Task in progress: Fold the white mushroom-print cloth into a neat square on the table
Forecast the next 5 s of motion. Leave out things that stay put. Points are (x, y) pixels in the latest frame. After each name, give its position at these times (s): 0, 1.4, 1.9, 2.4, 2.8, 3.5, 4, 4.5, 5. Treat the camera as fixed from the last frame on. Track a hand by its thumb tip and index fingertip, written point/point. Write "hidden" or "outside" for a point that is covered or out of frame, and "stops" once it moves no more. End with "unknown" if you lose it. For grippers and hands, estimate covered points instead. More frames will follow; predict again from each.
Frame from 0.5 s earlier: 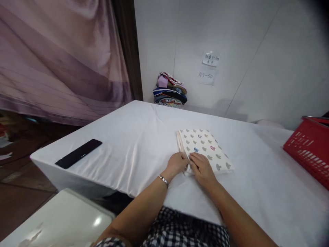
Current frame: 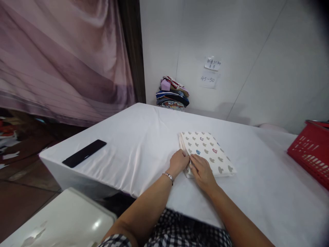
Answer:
left hand: (187, 157)/(185, 157) (185, 145)/(183, 147) (184, 143)/(183, 145) (183, 141)/(182, 144) (182, 139)/(182, 142) (182, 137)/(182, 140) stops
right hand: (192, 165)/(189, 157) (191, 149)/(186, 148) (190, 145)/(185, 144) (189, 143)/(185, 140) (187, 140)/(183, 137) (185, 138)/(182, 135) (185, 138)/(182, 134) (185, 141)/(183, 137) (192, 178)/(188, 166)

